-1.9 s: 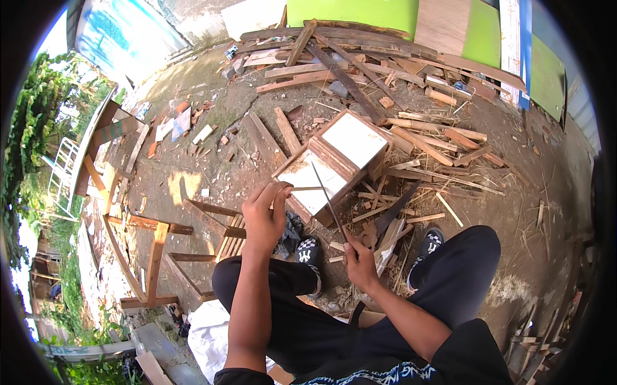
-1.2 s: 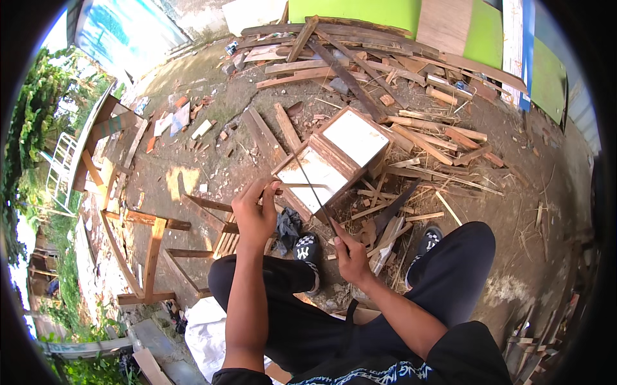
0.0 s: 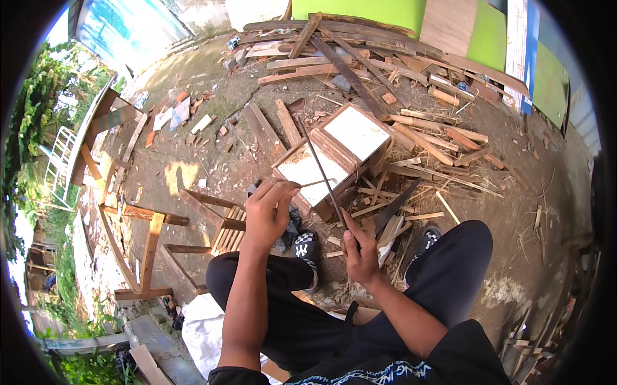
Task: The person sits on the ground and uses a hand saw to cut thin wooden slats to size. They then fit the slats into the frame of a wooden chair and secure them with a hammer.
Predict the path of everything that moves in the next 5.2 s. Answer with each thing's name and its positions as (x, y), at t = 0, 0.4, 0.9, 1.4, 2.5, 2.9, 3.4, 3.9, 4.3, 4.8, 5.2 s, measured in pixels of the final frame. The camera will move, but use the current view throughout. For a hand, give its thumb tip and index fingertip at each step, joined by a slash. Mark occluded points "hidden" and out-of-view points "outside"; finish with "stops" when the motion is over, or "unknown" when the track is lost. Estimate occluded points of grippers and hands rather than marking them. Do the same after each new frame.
machete with wooden handle: (330, 191) (328, 190) (331, 194) (340, 195) (349, 198) (339, 197) (310, 187) (311, 190) (313, 187) (318, 191) (321, 193)
thin wooden slat: (307, 185) (310, 185) (306, 183) (304, 181) (302, 171) (298, 170) (300, 173) (290, 170) stops
left hand: (288, 192)/(293, 187) (304, 194)/(310, 189) (299, 189)/(304, 183) (298, 184)/(303, 181) (288, 168)/(291, 166) (288, 167)/(285, 163) (277, 165)/(278, 165) (271, 159)/(273, 168) (273, 162)/(275, 170) (272, 160)/(274, 168) (274, 159)/(274, 165)
right hand: (343, 234)/(339, 215) (344, 230)/(340, 211) (345, 231)/(342, 211) (352, 232)/(348, 215) (359, 223)/(357, 210) (351, 224)/(348, 211) (330, 223)/(326, 204) (327, 224)/(322, 206) (332, 224)/(328, 206) (333, 226)/(328, 208) (337, 230)/(333, 211)

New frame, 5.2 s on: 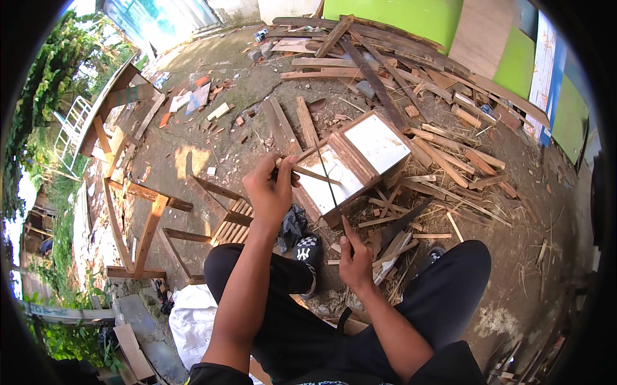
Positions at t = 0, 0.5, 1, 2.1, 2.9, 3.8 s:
machete with wooden handle: (334, 197) (345, 204) (349, 207) (327, 194) (328, 195) (334, 198)
right hand: (345, 239)/(343, 219) (351, 244)/(351, 224) (356, 241)/(356, 225) (337, 222)/(335, 231) (337, 227)/(338, 238) (341, 233)/(342, 243)

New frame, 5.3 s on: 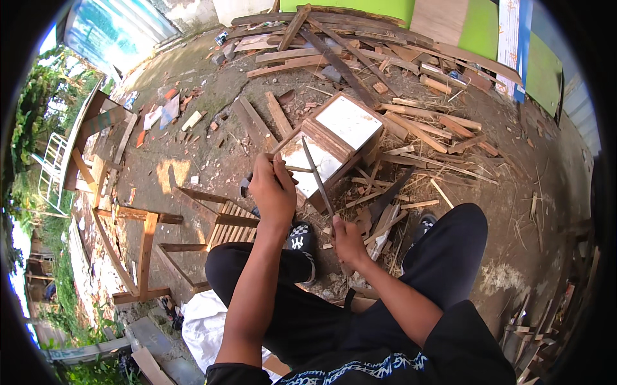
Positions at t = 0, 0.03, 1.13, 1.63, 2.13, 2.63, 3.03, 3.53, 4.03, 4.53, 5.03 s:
machete with wooden handle: (323, 192) (321, 191) (322, 191) (308, 191) (340, 191) (360, 163) (346, 173) (423, 170) (413, 175) (371, 168) (316, 182)
thin wooden slat: (293, 168) (292, 168) (289, 169) (288, 172) (283, 174) (315, 190) (331, 193) (402, 160) (338, 150) (287, 161) (286, 156)
left hand: (278, 157)/(280, 166) (277, 157)/(279, 165) (270, 155)/(273, 166) (267, 158)/(271, 168) (229, 158)/(244, 165) (267, 136)/(285, 145) (294, 127)/(309, 129) (353, 191)/(350, 179) (294, 150)/(294, 151) (268, 140)/(263, 143) (278, 141)/(277, 141)
right hand: (333, 220)/(335, 230) (332, 219)/(334, 230) (335, 216)/(339, 229) (328, 220)/(332, 233) (344, 206)/(340, 225) (353, 201)/(354, 199) (343, 216)/(346, 213) (386, 170)/(388, 171) (387, 175)/(386, 175) (357, 199)/(357, 198) (331, 215)/(327, 197)

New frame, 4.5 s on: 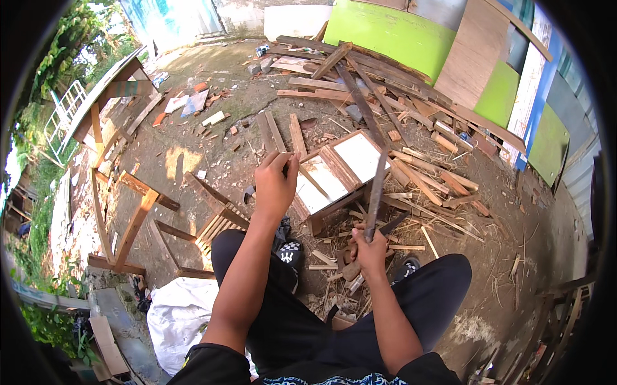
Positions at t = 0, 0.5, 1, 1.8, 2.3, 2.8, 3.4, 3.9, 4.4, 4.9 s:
machete with wooden handle: (374, 204) (323, 206) (319, 203) (321, 209) (312, 206) (313, 207) (317, 208) (327, 217) (329, 215) (307, 208)
thin wooden slat: (308, 177) (308, 174) (308, 181) (307, 186) (307, 186) (305, 186) (305, 188) (306, 186) (303, 181) (291, 180)
left hand: (298, 155)/(292, 157) (305, 159)/(303, 158) (300, 168)/(304, 173) (287, 173)/(293, 180) (292, 175)/(299, 181) (285, 175)/(292, 179) (285, 175)/(293, 181) (287, 172)/(296, 181) (284, 166)/(291, 173) (279, 166)/(279, 174)
right hand: (355, 229)/(356, 228) (330, 237)/(329, 221) (327, 242)/(327, 227) (326, 242)/(326, 228) (325, 243)/(324, 228) (325, 243)/(325, 225) (328, 246)/(329, 230) (332, 245)/(333, 231) (335, 241)/(335, 232) (317, 240)/(316, 223)

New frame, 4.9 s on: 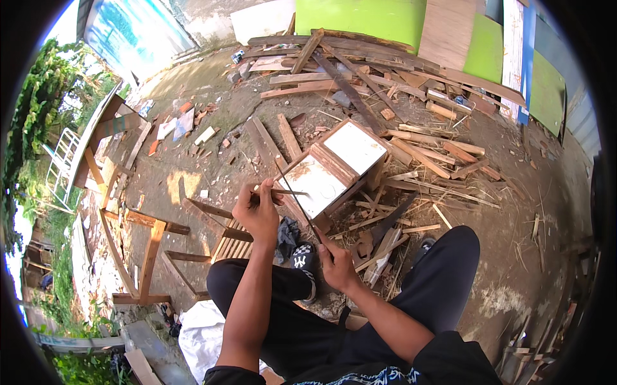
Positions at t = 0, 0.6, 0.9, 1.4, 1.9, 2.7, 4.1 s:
machete with wooden handle: (305, 214) (317, 213) (306, 212) (296, 213) (304, 211) (319, 214) (321, 214)
thin wooden slat: (281, 192) (275, 193) (272, 195) (268, 196) (272, 196) stops
left hand: (265, 179)/(267, 188) (250, 183)/(255, 189) (248, 186)/(254, 192) (239, 189)/(246, 194) (245, 189)/(252, 193) (248, 186)/(255, 192) (245, 182)/(253, 188)

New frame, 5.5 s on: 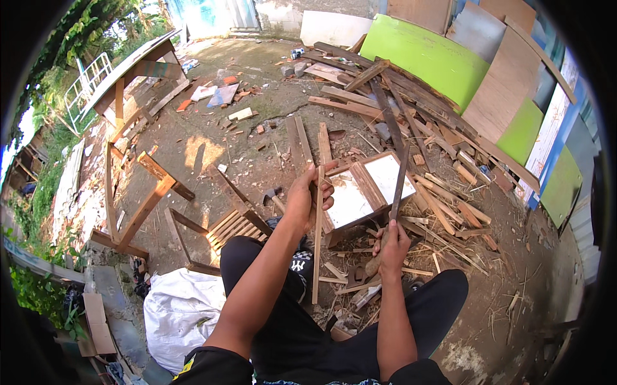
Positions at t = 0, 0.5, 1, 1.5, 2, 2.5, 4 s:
machete with wooden handle: (395, 207) (386, 222) (417, 233) (421, 243) (398, 234) (357, 236) (354, 226)
thin wooden slat: (318, 231) (355, 232) (394, 229) (403, 230) (372, 192) (339, 196) (354, 200)
left hand: (315, 166)/(332, 163) (365, 182)/(375, 177) (381, 204)/(380, 205) (377, 243)/(381, 227) (354, 187)/(359, 187) (328, 176)/(329, 181) (321, 171)/(326, 204)
right hand: (393, 221)/(386, 215) (358, 239)/(369, 235) (397, 228)/(404, 232) (417, 227)/(418, 232) (392, 226)/(389, 225) (359, 254)/(359, 240) (355, 253)/(358, 235)

